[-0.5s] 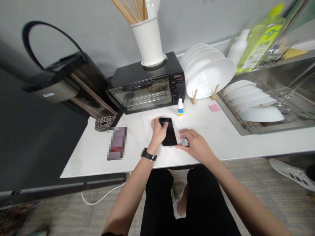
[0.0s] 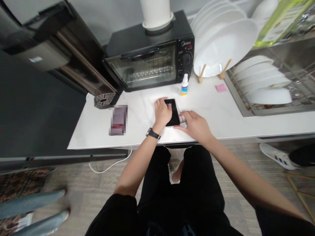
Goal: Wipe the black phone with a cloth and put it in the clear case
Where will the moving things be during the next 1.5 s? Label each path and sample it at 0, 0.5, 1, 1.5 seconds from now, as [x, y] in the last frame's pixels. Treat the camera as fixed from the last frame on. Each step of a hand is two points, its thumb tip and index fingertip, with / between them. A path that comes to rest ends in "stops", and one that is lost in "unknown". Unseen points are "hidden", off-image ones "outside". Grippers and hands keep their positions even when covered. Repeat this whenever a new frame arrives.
right hand: [174, 123]/[179, 117] [172, 126]/[176, 110] stops

